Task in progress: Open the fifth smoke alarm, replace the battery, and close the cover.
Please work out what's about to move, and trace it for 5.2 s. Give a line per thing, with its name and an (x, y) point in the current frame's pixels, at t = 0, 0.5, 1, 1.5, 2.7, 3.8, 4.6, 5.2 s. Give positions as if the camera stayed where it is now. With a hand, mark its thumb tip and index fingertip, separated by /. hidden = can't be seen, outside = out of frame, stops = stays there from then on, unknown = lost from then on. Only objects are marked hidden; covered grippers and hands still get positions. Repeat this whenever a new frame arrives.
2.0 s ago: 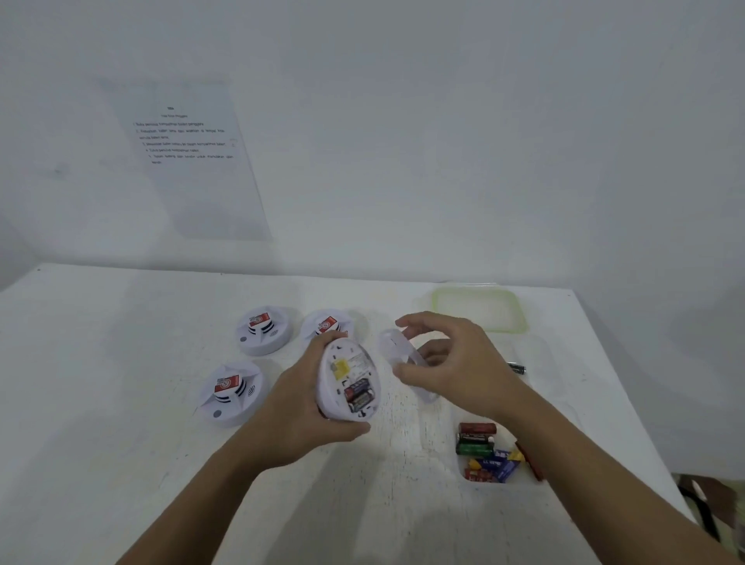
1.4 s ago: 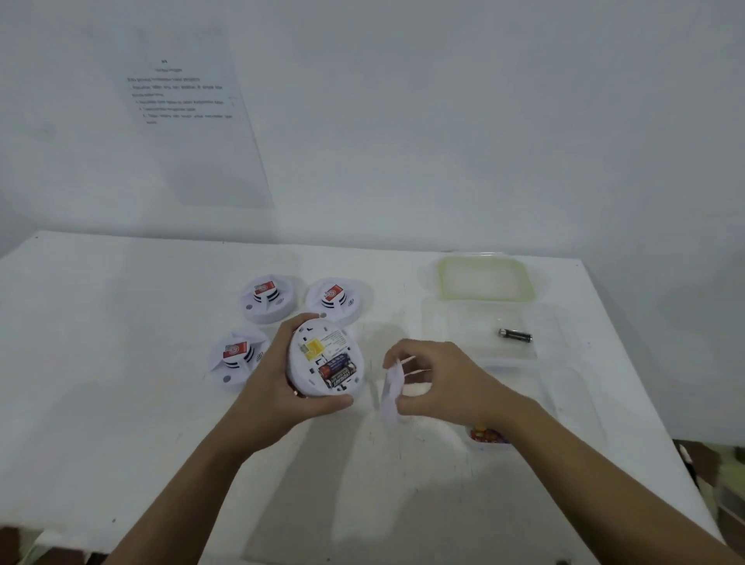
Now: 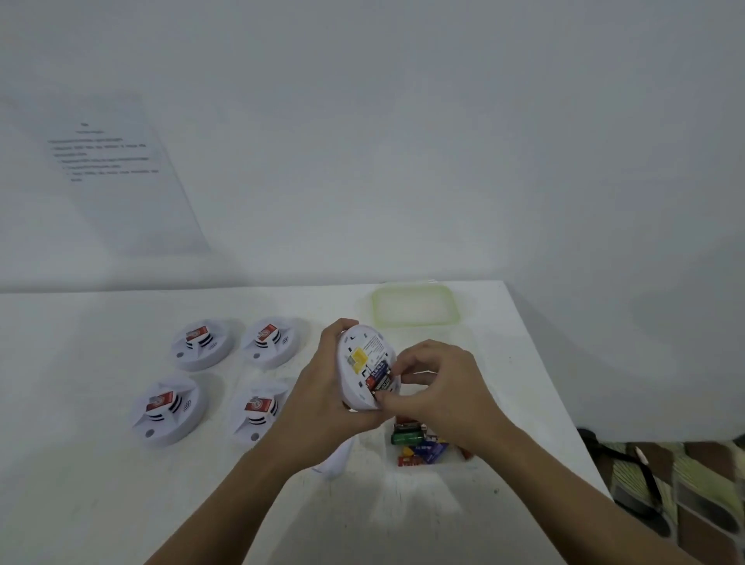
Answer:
white round smoke alarm: (367, 367) (377, 365) (380, 358) (386, 375) (382, 373) (382, 370) (369, 382) (362, 372)
black and silver battery: (384, 383) (390, 384) (396, 376) (432, 391) hidden hidden (448, 414) (459, 402)
purple and red battery: (376, 374) (387, 371) (388, 364) (396, 381) (394, 376) (397, 385) (434, 375) (436, 421)
left hand: (396, 409)/(369, 328) (404, 410)/(378, 326) (408, 399)/(377, 320) (415, 419)/(386, 336) (407, 418)/(379, 339) (409, 411)/(384, 335) (392, 427)/(375, 341) (385, 417)/(364, 336)
right hand: (377, 399)/(391, 375) (391, 376)/(403, 375) (399, 363)/(409, 361) (440, 375)/(446, 372) (385, 387)/(397, 362) (402, 382)/(388, 372) (439, 358)/(433, 349) (440, 405)/(442, 410)

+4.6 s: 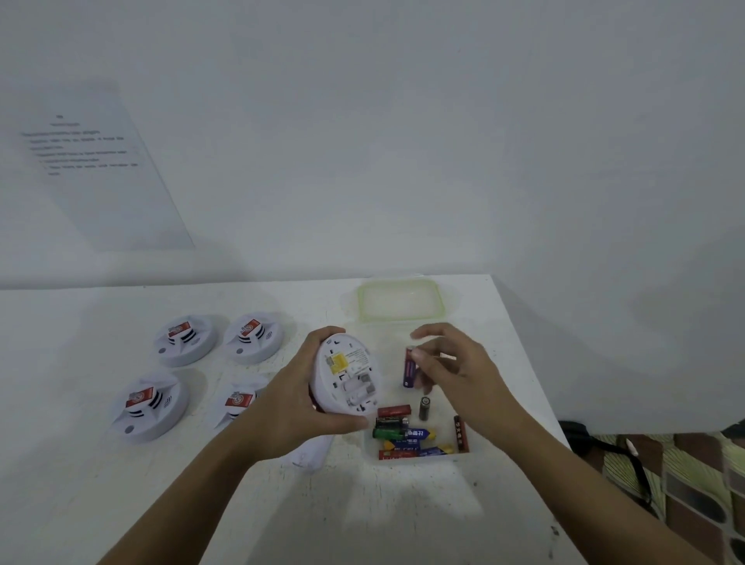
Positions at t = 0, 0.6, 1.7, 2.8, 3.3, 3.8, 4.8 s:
white round smoke alarm: (346, 376) (339, 367) (340, 343) (331, 340) (335, 340) (317, 338) (333, 337)
black and silver battery: (425, 408) (438, 396) (443, 413) stops
purple and red battery: (410, 368) (414, 416) stops
black battery: (424, 349) (424, 349) (408, 332) (348, 358) (351, 357) (331, 350) (349, 349)
left hand: (368, 420)/(352, 335) (361, 411)/(342, 330) (360, 384)/(337, 307) (363, 381)/(325, 301) (362, 383)/(333, 304) (343, 377)/(313, 303) (359, 380)/(329, 302)
right hand: (417, 351)/(412, 342) (420, 399)/(422, 404) (405, 336)/(396, 334) (355, 344)/(357, 337) (371, 321)/(359, 340) (396, 359)/(392, 367) (401, 299)/(392, 305)

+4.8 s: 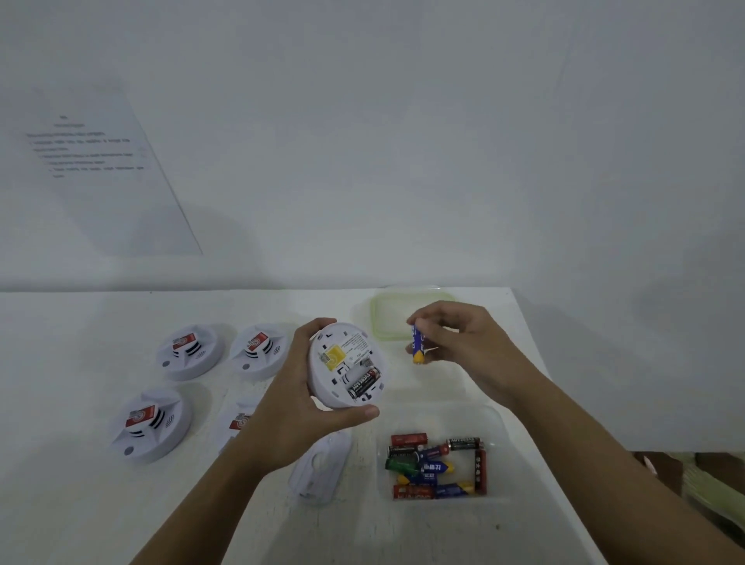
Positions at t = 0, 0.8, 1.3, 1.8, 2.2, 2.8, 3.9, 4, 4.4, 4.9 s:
white round smoke alarm: (347, 366) (355, 385) (360, 380) (353, 381) (282, 397) (205, 422) (226, 386) (217, 384) (223, 377) (232, 364)
white alarm cover plate: (321, 465) (321, 465) (321, 465) (321, 465) (321, 465) (309, 469) (250, 365) (244, 365) (245, 370) (239, 362)
black battery: (364, 382) (374, 405) (375, 407) (365, 413) (295, 425) (217, 436) (243, 412) hidden hidden hidden
blue and yellow battery: (418, 344) (379, 380) (374, 386) (366, 387) (289, 411) (211, 425) (236, 399) hidden hidden hidden
left hand: (374, 415)/(343, 326) (386, 433)/(357, 345) (390, 431)/(363, 336) (384, 439)/(355, 333) (308, 455)/(279, 349) (225, 476)/(205, 369) (264, 436)/(230, 340) (267, 430)/(223, 339) (254, 419)/(227, 329) (273, 403)/(230, 316)
right hand: (421, 322)/(411, 328) (376, 388)/(385, 366) (364, 395)/(364, 360) (351, 404)/(368, 337) (284, 398)/(304, 355) (327, 486)/(297, 446) (250, 375)/(233, 347) (236, 383)/(223, 349) (229, 384)/(233, 345) (216, 378)/(227, 341)

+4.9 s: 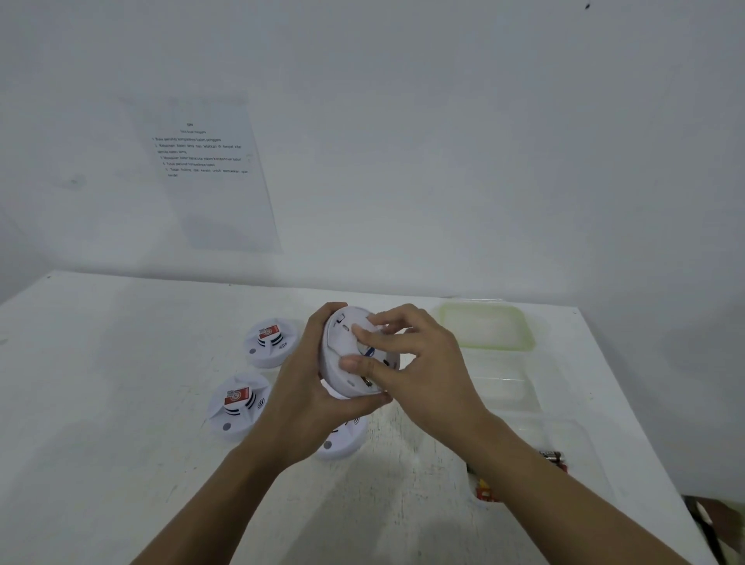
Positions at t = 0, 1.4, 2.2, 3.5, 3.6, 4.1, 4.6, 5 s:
white round smoke alarm: (357, 352) (359, 353) (347, 344) (195, 344) (183, 342) (136, 330) (149, 335) (150, 328)
left hand: (396, 391)/(356, 309) (398, 394)/(355, 318) (374, 391)/(342, 311) (174, 363)/(168, 304) (173, 366)/(161, 300) (133, 358)/(138, 310) (145, 361)/(150, 315) (148, 352)/(152, 308)
right hand: (343, 363)/(349, 332) (348, 342)/(364, 316) (362, 319)/(338, 316) (232, 342)/(226, 308) (224, 342)/(214, 304) (137, 377)/(160, 301) (137, 378)/(163, 312) (142, 371)/(165, 307)

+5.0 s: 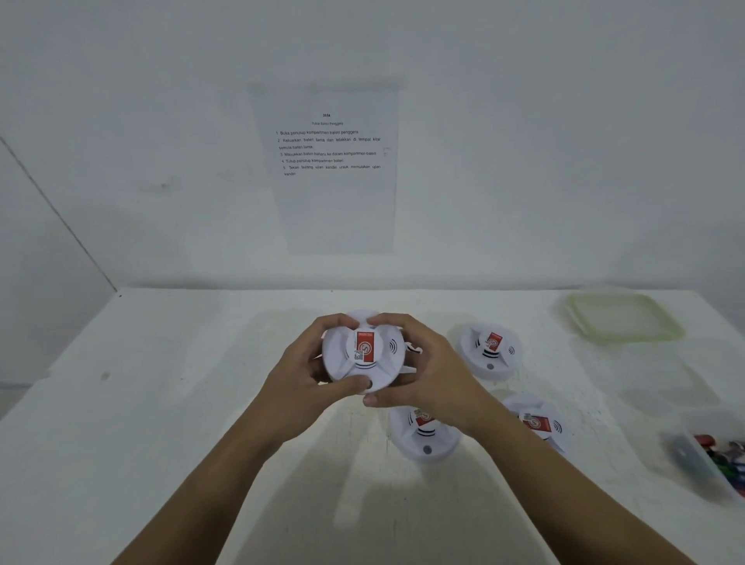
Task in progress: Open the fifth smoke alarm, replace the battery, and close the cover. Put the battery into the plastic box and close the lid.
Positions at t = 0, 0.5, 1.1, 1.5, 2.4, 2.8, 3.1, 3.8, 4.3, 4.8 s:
white round smoke alarm: (363, 352) (357, 348) (350, 348) (347, 356) (345, 376) (344, 375) (344, 375) (340, 371) (337, 382) (343, 380)
left hand: (370, 380)/(360, 330) (363, 376)/(352, 324) (354, 378)/(345, 322) (342, 382)/(332, 329) (342, 400)/(333, 351) (341, 399)/(333, 352) (341, 400)/(331, 351) (335, 383)/(326, 345) (331, 387)/(326, 357) (369, 358)/(369, 345)
right hand: (366, 402)/(370, 326) (367, 393)/(364, 321) (359, 394)/(357, 320) (357, 400)/(357, 326) (349, 418)/(354, 352) (349, 416)/(354, 353) (348, 415)/(354, 354) (341, 401)/(343, 347) (340, 408)/(339, 372) (429, 346)/(433, 330)

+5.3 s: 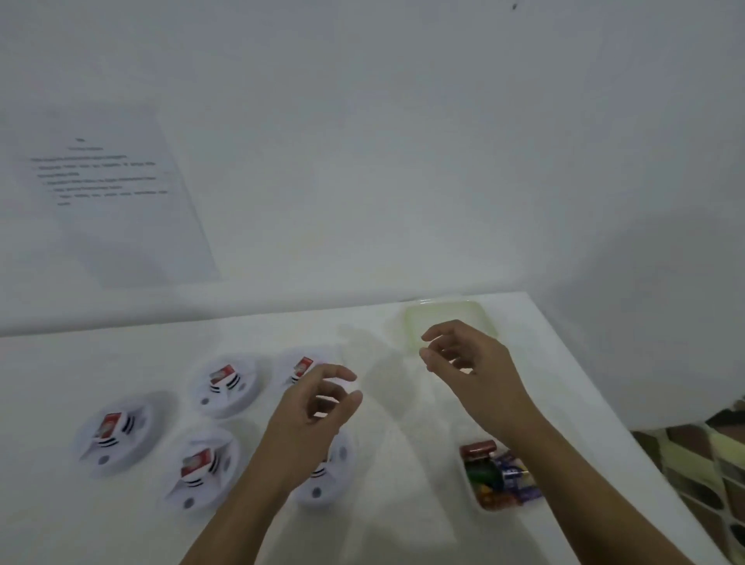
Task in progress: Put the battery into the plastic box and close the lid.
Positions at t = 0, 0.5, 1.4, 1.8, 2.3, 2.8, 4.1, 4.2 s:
clear lid with green rim: (447, 323) (447, 323) (454, 320) (460, 307) (490, 300) (524, 414) (535, 503) (534, 502)
left hand: (361, 391)/(357, 383) (433, 341)/(425, 326) (420, 331)/(402, 313) (410, 311)/(406, 304) (421, 313)/(437, 312) (468, 428)/(458, 411) (471, 484)/(497, 464) (478, 476)/(496, 463)
right hand: (422, 352)/(423, 346) (504, 324)/(502, 314) (493, 325)/(494, 301) (516, 306)/(509, 285) (556, 289)/(552, 283) (595, 383)/(592, 392) (571, 454)/(552, 446) (570, 456)/(549, 447)

